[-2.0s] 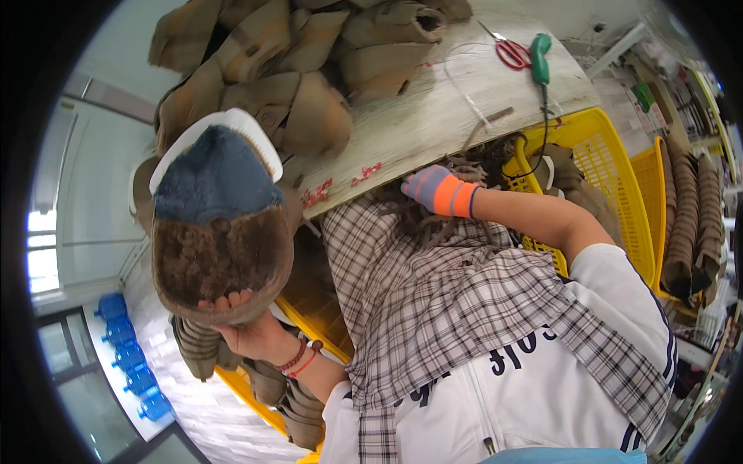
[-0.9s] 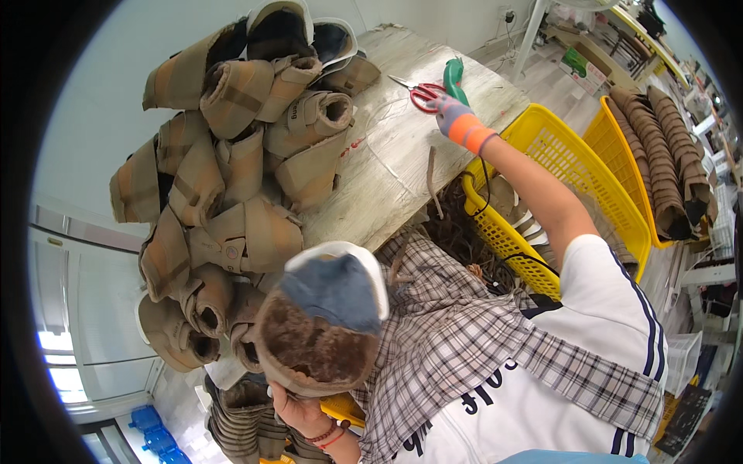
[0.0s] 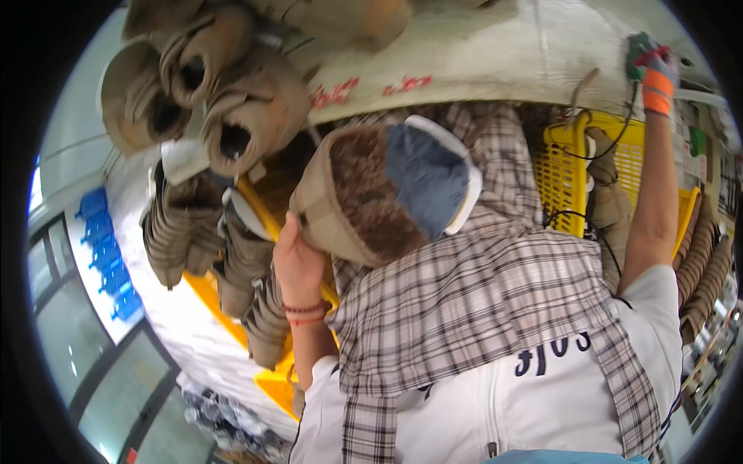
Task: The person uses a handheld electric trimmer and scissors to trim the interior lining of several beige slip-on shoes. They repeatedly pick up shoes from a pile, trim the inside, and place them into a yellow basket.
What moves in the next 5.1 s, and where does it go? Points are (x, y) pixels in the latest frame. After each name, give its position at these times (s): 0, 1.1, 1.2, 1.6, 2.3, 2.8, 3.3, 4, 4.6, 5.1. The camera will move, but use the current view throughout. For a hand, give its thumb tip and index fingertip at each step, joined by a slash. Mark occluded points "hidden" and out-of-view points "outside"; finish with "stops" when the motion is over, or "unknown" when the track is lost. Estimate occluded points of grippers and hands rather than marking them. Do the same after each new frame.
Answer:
red-handled scissors: (652, 56) (401, 198) (398, 201) (389, 199) (426, 205) (457, 161) (675, 98) (609, 130) (633, 107) (630, 79)
beige fur-lined shoe upper: (383, 191) (376, 197) (376, 196) (377, 193) (378, 187) (375, 184) (576, 138) (556, 30) stops
left hand: (284, 217)/(304, 197) (303, 235)/(309, 212) (303, 234)/(309, 210) (302, 232)/(308, 208) (298, 223)/(305, 202) (291, 227)/(298, 201) (557, 192)/(573, 175) (225, 150)/(204, 128) (218, 164)/(206, 139) (218, 160)/(208, 138)
right hand: (647, 47)/(645, 45) (427, 192)/(427, 168) (425, 194)/(421, 172) (424, 190)/(418, 167) (453, 198)/(446, 178) (460, 179)/(459, 151) (658, 62)/(650, 55) (588, 106)/(588, 103) (602, 108)/(621, 123) (593, 74)/(638, 104)

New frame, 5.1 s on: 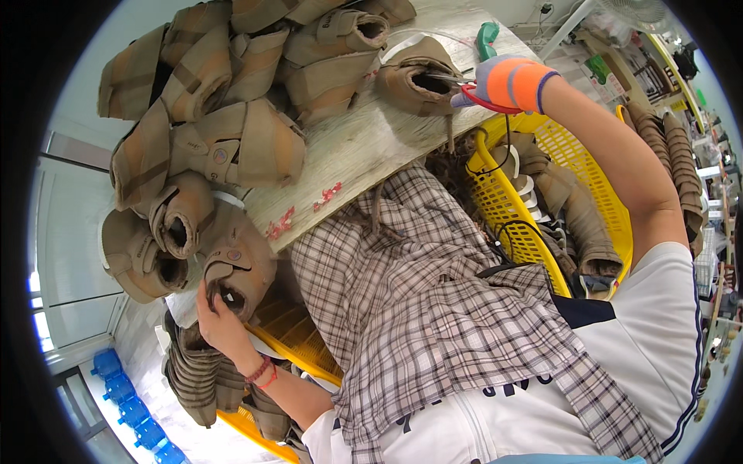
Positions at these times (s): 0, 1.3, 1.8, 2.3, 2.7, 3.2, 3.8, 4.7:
red-handled scissors: (467, 89) (395, 185) (375, 227) (352, 267) (365, 241) (437, 224) (431, 214) hidden
beige fur-lined shoe upper: (238, 264) (254, 284) (311, 256) (330, 258) (330, 262) (357, 268) (336, 267) (337, 253)
left hand: (215, 297)/(202, 282) (223, 334)/(206, 316) (304, 312)/(298, 289) (317, 309)/(308, 296) (317, 309)/(309, 297) (313, 308)/(298, 282) (306, 296)/(289, 271) (309, 273)/(296, 264)
right hand: (451, 103)/(503, 95) (413, 199)/(406, 173) (403, 228)/(391, 202) (371, 262)/(366, 240) (382, 242)/(379, 222) (439, 230)/(434, 218) (439, 226)/(435, 211) (387, 244)/(372, 227)

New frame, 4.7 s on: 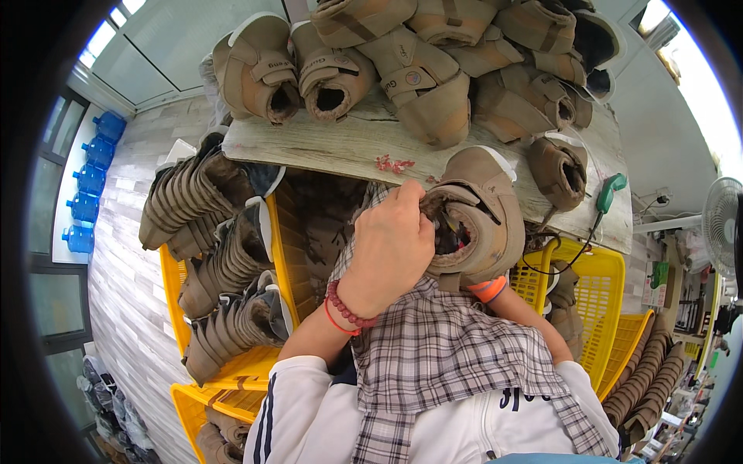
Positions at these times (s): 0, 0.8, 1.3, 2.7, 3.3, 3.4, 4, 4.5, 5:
red-handled scissors: hidden (507, 255) (533, 279) (526, 211) (452, 173) (444, 170) (559, 239) (628, 239) (612, 224)
beige fur-lined shoe upper: (474, 220) (501, 199) (601, 176) (579, 171) (579, 171) (579, 171) (579, 171) hidden hidden
beige fur-lined shoe upper: (332, 75) (332, 75) (332, 75) (248, 24) (390, 135) (397, 138) (449, 156) (578, 179) (595, 172)
left hand: (419, 215)/(418, 200) (426, 215)/(453, 184) (577, 154)/(586, 150) (162, 82)/(178, 65) (294, 162)/(311, 148) (297, 163)/(315, 147) (413, 196)/(410, 165) (567, 211)/(572, 209) (595, 186)/(606, 179)
right hand: (445, 254)/(447, 232) (494, 258)/(504, 245) (541, 274)/(531, 271) (512, 233)/(535, 213) (470, 189)/(488, 164) (463, 189)/(481, 165) (549, 230)/(548, 215) (621, 233)/(604, 215) (602, 210)/(598, 202)

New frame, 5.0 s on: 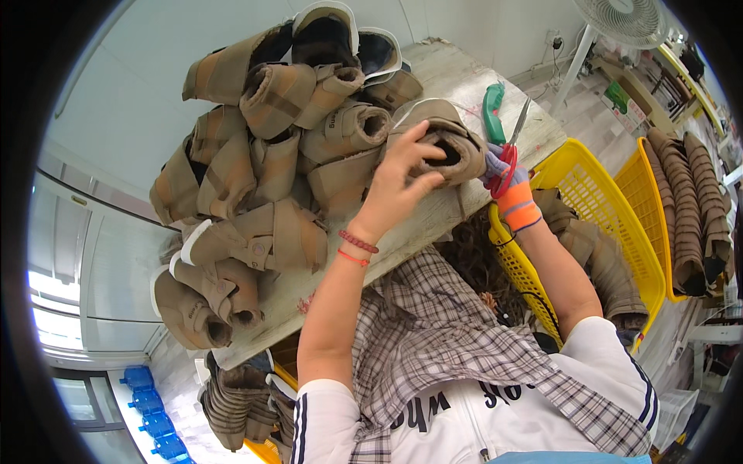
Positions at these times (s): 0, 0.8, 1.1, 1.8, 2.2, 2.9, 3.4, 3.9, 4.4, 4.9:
red-handled scissors: (510, 151) (497, 142) (503, 138) (479, 110) (467, 105) (509, 132) (475, 222) (410, 286) (371, 334) (358, 350)
beige fur-lined shoe upper: (439, 143) (440, 132) (443, 122) (448, 124) (449, 124) (450, 136) stops
beige fur-lined shoe upper: (342, 183) (342, 183) (342, 183) (342, 183) (342, 183) (342, 183) (354, 201) (367, 340) (364, 351) (360, 356)
left hand: (433, 173)/(435, 154) (421, 116)/(438, 102) (416, 113)/(419, 98) (418, 103)/(422, 99) (420, 103)/(424, 99) (371, 167)/(376, 168) (349, 226)/(350, 217) (312, 368)/(313, 353) (316, 383)/(321, 369) (316, 381)/(319, 368)
right hand: (487, 154)/(481, 148) (487, 137)/(482, 139) (494, 132)/(492, 136) (458, 108)/(497, 141) (447, 110)/(491, 129) (520, 132)/(513, 167) (472, 228)/(468, 242) (418, 296)/(417, 276) (383, 334)/(381, 319) (376, 340)/(374, 334)

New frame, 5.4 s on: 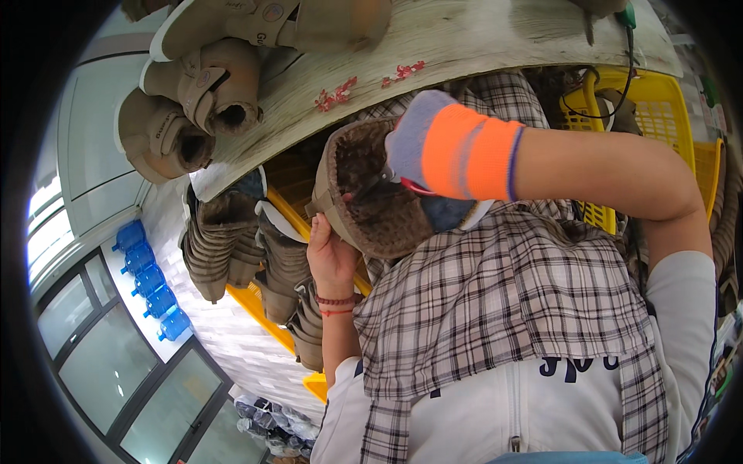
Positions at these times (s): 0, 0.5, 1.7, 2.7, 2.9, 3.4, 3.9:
red-handled scissors: (392, 175) (453, 185) (540, 139) (533, 138) (543, 140) stops
beige fur-lined shoe upper: (383, 188) (396, 181) outside outside outside stops
beige fur-lined shoe upper: (211, 84) (211, 84) (211, 84) (211, 84) (211, 84) (211, 84) (150, 299)
beige fur-lined shoe upper: (163, 137) (163, 137) (163, 137) (163, 137) (163, 137) (150, 140) (212, 97)
right hand: (431, 165)/(432, 155) (477, 195)/(479, 166) (527, 140)/(535, 132) (521, 131)/(527, 129) (528, 133)/(530, 131) (530, 127)/(533, 120) (523, 142)/(518, 114)

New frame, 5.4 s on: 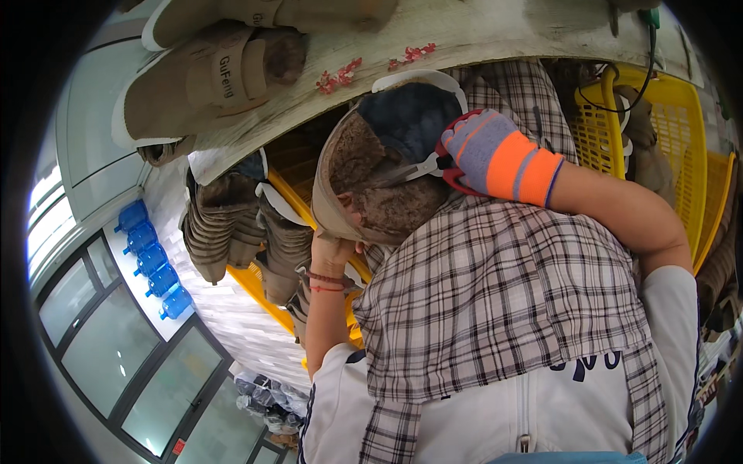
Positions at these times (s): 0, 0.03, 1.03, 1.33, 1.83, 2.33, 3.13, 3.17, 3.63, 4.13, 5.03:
red-handled scissors: (434, 165) (435, 165) (415, 180) (432, 201) (476, 194) (487, 83) (506, 35) (503, 33) (456, 17) outside (450, 170)
beige fur-lined shoe upper: (385, 160) (386, 161) (378, 159) (380, 159) (398, 165) (400, 153) hidden hidden hidden hidden hidden
beige fur-lined shoe upper: (209, 84) (209, 84) (209, 84) (209, 84) (209, 84) (209, 84) (335, 158) (347, 148) (394, 141) (389, 142) (378, 176)
left hand: (339, 205)/(348, 193) (340, 208)/(348, 195) (347, 207)/(355, 190) (341, 202)/(355, 188) (338, 205)/(353, 196) (248, 149)/(244, 146) (277, 204)/(276, 193) (276, 205)/(274, 194) (338, 219)/(346, 213) (264, 175)/(296, 159) (337, 234)/(334, 202)
right hand: (453, 170)/(456, 150) (453, 170)/(456, 150) (446, 183)/(445, 171) (463, 198)/(465, 186) (511, 197)/(512, 174) (481, 102)/(495, 84) (511, 53)/(474, 59) (504, 57)/(470, 58) (456, 72)/(439, 38) (424, 37)/outside (486, 160)/(480, 123)

